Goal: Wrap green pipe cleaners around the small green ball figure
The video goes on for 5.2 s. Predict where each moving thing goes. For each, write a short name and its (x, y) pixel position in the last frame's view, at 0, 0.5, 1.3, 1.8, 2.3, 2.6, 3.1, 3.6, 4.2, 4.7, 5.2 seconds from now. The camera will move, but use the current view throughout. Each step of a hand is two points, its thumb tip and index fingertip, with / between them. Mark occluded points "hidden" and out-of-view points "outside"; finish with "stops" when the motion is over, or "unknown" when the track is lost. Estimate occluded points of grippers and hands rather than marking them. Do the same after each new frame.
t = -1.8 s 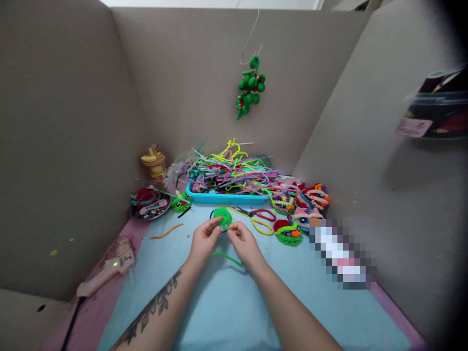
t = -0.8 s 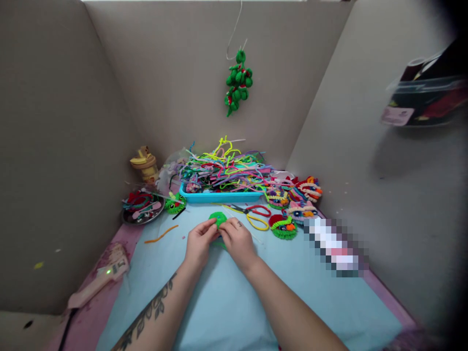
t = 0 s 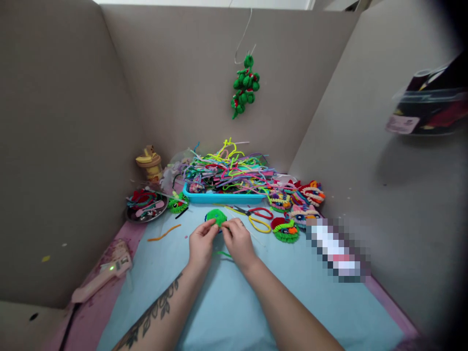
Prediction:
green woven ball figure: (216, 217) (215, 217) (221, 218) (223, 220) (214, 220) (200, 212) (214, 219) (221, 220) (227, 226) (226, 225) (218, 218)
green pipe cleaner: (223, 254) (222, 253) (232, 239) (232, 244) (223, 249) (229, 230) (239, 212) (237, 212) (236, 220) (235, 216) (234, 212)
left hand: (218, 225)/(214, 220) (218, 225)/(215, 220) (218, 225)/(217, 220) (223, 229)/(220, 218) (213, 222)/(211, 217) (201, 216)/(197, 211) (214, 222)/(211, 216) (219, 224)/(216, 218) (223, 227)/(222, 221) (222, 226)/(220, 220) (219, 225)/(217, 219)
right hand: (225, 227)/(220, 227) (225, 229)/(221, 230) (230, 226)/(227, 227) (230, 225)/(229, 229) (228, 228)/(227, 222) (231, 235)/(231, 232) (247, 216)/(248, 216) (240, 218)/(242, 220) (240, 220)/(244, 223) (232, 226)/(234, 224) (221, 234)/(217, 233)

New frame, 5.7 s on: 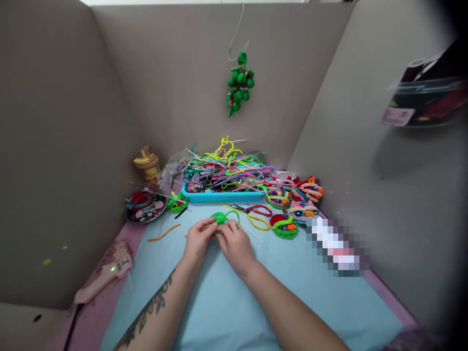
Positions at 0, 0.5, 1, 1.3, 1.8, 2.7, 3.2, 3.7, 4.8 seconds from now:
green pipe cleaner: (233, 214) (223, 225) (218, 241) (231, 238) (227, 235) (232, 231) (224, 234) (236, 220) (242, 215)
right hand: (220, 233)/(216, 233) (214, 247)/(208, 252) (229, 224)/(229, 221) (229, 224)/(229, 224) (226, 227)/(226, 225) (226, 223)/(227, 225) (217, 238)/(216, 239) (229, 226)/(229, 214) (233, 221)/(234, 220)

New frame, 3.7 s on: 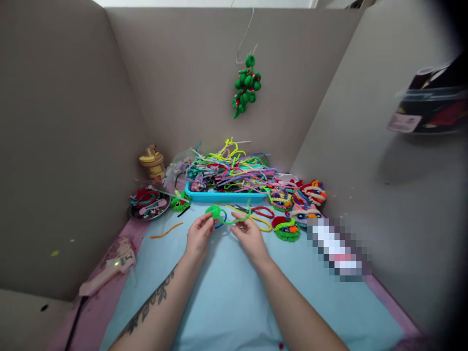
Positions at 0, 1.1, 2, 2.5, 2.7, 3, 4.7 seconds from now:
green woven ball figure: (215, 214) (226, 219) (229, 215) (218, 216) (215, 214) (215, 214) (223, 219)
left hand: (214, 219)/(212, 215) (225, 227)/(222, 222) (227, 229)/(224, 222) (219, 224)/(216, 219) (214, 219)/(210, 214) (214, 220)/(211, 214) (222, 224)/(220, 219)

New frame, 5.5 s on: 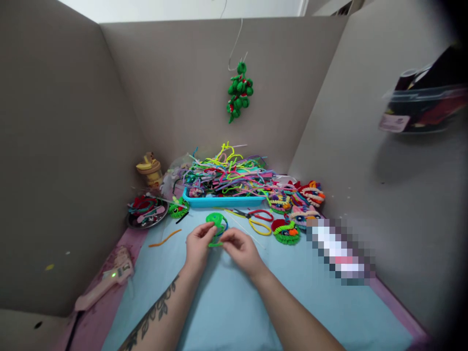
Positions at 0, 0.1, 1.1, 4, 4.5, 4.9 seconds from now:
green woven ball figure: (216, 223) (217, 222) (220, 223) (227, 227) (224, 222) (219, 223)
green pipe cleaner: (216, 245) (217, 248) (232, 259) hidden hidden hidden
left hand: (217, 228)/(214, 224) (218, 229)/(215, 225) (223, 234)/(222, 230) (225, 235)/(222, 232) (224, 235)/(221, 224) (220, 231)/(217, 225)
right hand: (222, 245)/(220, 244) (229, 231)/(229, 232) (228, 229)/(228, 230) unknown

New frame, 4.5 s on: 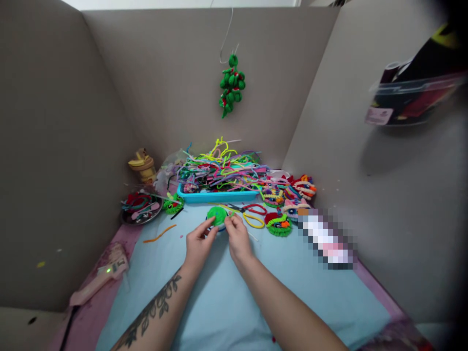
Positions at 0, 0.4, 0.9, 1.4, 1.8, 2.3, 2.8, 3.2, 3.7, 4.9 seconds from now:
green woven ball figure: (217, 216) (212, 218) (213, 218) (205, 216) (208, 219) (215, 221) (214, 220) (215, 221) (212, 217) (214, 215)
green pipe cleaner: hidden hidden (227, 221) (223, 219) (225, 216) (228, 217) (227, 223) (223, 226) (223, 225) (219, 242)
left hand: (217, 229)/(215, 219) (213, 225)/(211, 220) (213, 225)/(211, 219) (202, 218)/(198, 213) (208, 221)/(205, 216) (214, 224)/(211, 219) (213, 224)/(211, 218) (214, 225)/(212, 219) (213, 224)/(211, 219) (217, 228)/(215, 222)

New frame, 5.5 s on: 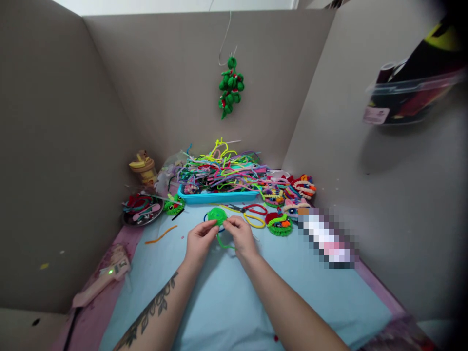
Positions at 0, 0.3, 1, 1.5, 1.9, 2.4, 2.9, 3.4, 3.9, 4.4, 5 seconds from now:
green pipe cleaner: (224, 245) (231, 238) (243, 216) (238, 219) (241, 217) (232, 228) (232, 228) (234, 227) (233, 224) (234, 219) (232, 214)
left hand: (219, 228)/(217, 222) (219, 228)/(216, 222) (217, 225)/(214, 222) (218, 226)/(209, 211) (216, 227)/(213, 222) (219, 227)/(220, 226) (219, 229)/(219, 228) (219, 227)/(218, 230) (217, 226)/(214, 233) (216, 224)/(212, 230) (218, 226)/(212, 235)
right hand: (224, 222)/(225, 224) (224, 222)/(226, 226) (233, 217)/(233, 215) (223, 224)/(223, 224) (227, 221)/(226, 222) (222, 228)/(217, 225) (222, 229)/(215, 226) (221, 229)/(215, 223) (219, 229)/(215, 229) (227, 218)/(226, 219) (229, 216)/(227, 220)

